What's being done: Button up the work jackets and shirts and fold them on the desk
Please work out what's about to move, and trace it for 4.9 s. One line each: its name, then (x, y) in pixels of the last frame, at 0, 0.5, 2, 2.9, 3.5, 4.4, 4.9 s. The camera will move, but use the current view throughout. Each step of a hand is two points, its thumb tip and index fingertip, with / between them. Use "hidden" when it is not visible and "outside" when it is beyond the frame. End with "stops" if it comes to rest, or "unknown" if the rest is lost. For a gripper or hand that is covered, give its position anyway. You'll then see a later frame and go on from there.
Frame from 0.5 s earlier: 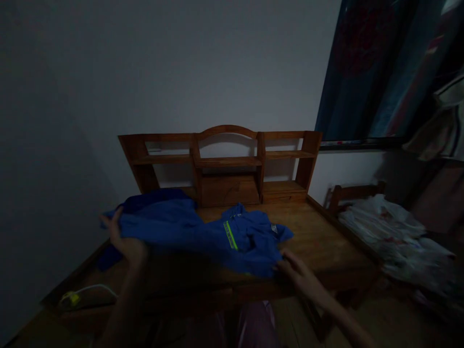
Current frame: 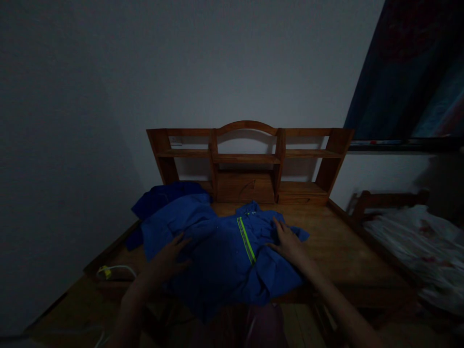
light blue work shirt with reflective stripes: (221, 249) (245, 236) (242, 234) stops
left hand: (187, 261)/(190, 240) (206, 228)/(202, 213) (264, 208)/(263, 207) stops
right hand: (271, 241)/(275, 220) (309, 205)/(308, 191) (274, 206)/(273, 207) (268, 210)/(267, 210) (268, 209)/(268, 209) stops

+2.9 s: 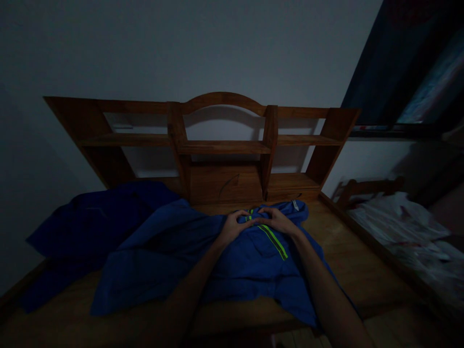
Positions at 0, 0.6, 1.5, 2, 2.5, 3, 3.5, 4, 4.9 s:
light blue work shirt with reflective stripes: (221, 257) (221, 256) (223, 256) (223, 256) (223, 256) (224, 256) (225, 255) (226, 254) (232, 253)
left hand: (253, 221)/(251, 216) (251, 216)/(249, 213) (252, 217)/(249, 212) (252, 217)/(250, 212) (251, 218)/(250, 213) (251, 215)/(250, 214) (241, 220)/(238, 217) (242, 216)/(242, 214) (250, 216)/(250, 213)
right hand: (257, 219)/(256, 217) (258, 217)/(256, 215) (256, 216)/(255, 211) (255, 216)/(255, 212) (255, 217)/(254, 212) (258, 210)/(257, 208) (275, 203)/(272, 201) (251, 220)/(243, 206) (255, 218)/(257, 213)

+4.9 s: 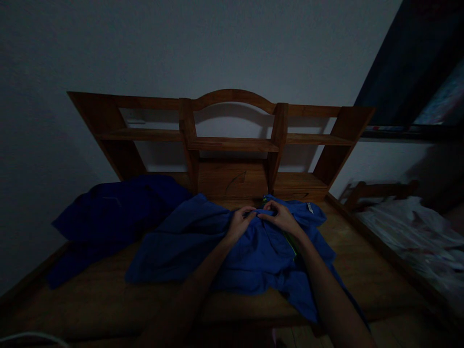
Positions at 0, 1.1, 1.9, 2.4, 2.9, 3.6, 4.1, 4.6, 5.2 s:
light blue work shirt with reflective stripes: (238, 247) (238, 248) (239, 249) (239, 249) (239, 249) (243, 245) (241, 239) (246, 240) (244, 243)
left hand: (256, 212)/(256, 210) (259, 218)/(257, 214) (254, 216)/(254, 212) (256, 217)/(256, 213) (257, 216)/(257, 213) (234, 219)/(227, 215) (194, 199)/(190, 185) (215, 238)/(223, 230) (253, 207)/(253, 210)
right hand: (262, 215)/(264, 210) (262, 216)/(262, 212) (260, 217)/(260, 215) (261, 216)/(260, 214) (260, 215)/(259, 211) (274, 204)/(271, 202) (282, 202)/(282, 204) (275, 214)/(265, 198) (255, 221)/(254, 216)

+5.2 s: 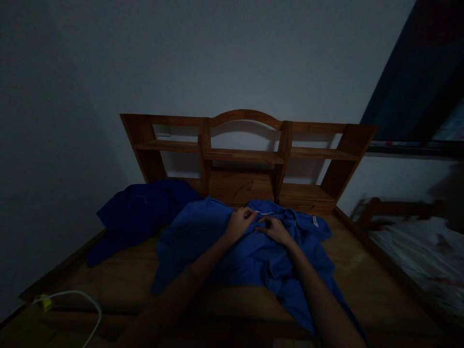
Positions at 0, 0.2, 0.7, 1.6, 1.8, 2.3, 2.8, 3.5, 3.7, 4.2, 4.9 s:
left hand: (256, 214)/(256, 216) (259, 222)/(256, 226) (255, 231)/(255, 230) (258, 226)/(255, 221) (258, 223)/(253, 222) (258, 225)/(257, 219) (258, 225)/(256, 220) (253, 221)/(254, 219) (257, 221)/(255, 218) (238, 225)/(238, 221) (242, 227)/(242, 221)
right hand: (258, 227)/(258, 223) (261, 230)/(259, 225) (259, 233)/(257, 231) (261, 223)/(259, 221) (260, 222)/(259, 218) (261, 222)/(259, 218) (260, 223)/(259, 220) (258, 226)/(257, 222) (261, 222)/(257, 220) (267, 216)/(267, 218) (254, 230)/(253, 213)

